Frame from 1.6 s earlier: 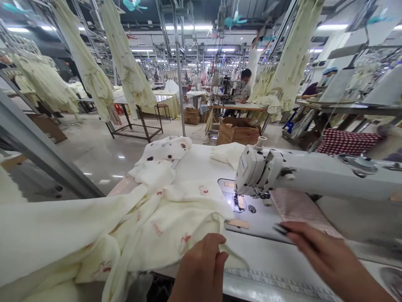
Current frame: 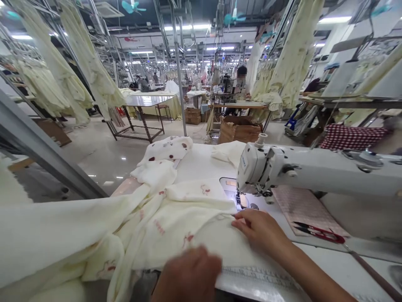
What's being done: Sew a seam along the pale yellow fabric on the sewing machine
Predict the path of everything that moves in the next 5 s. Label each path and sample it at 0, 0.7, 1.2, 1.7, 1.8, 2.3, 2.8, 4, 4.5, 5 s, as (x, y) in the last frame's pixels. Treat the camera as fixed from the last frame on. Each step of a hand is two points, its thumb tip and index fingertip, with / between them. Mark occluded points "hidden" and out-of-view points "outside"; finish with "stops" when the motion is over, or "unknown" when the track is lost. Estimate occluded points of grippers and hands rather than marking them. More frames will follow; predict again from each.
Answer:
pale yellow printed garment: (188, 226) (193, 216) (194, 214) (195, 210) (196, 209) (194, 202) (192, 199) (195, 220) (236, 238) (235, 233)
left hand: (216, 246)/(220, 252) (232, 219)/(234, 220) (236, 221)/(236, 223) (239, 231)/(245, 224) (239, 235)/(243, 230) (233, 218)/(236, 218) (235, 211)/(239, 210) (226, 244)/(230, 227) (238, 225)/(240, 215) (240, 217)/(239, 208)
right hand: (235, 220)/(236, 224) (249, 214)/(250, 217) (247, 223)/(246, 220) (253, 215)/(246, 215) (247, 208)/(242, 209) (251, 209)/(240, 206) (250, 213)/(243, 211) (250, 211)/(253, 215) (261, 216)/(253, 208) (249, 226)/(247, 209)

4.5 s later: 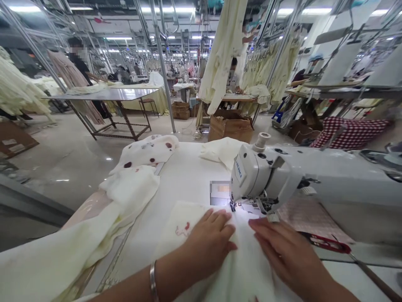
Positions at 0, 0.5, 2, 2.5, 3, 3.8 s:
pale yellow printed garment: (232, 264) (230, 255) (226, 226) (224, 236) (228, 241) outside
left hand: (234, 245)/(235, 231) (235, 233)/(234, 221) (227, 194)/(226, 188) (232, 218)/(225, 203) (230, 218)/(229, 202) (210, 224)/(201, 225)
right hand: (261, 234)/(251, 222) (246, 242)/(243, 219) unknown

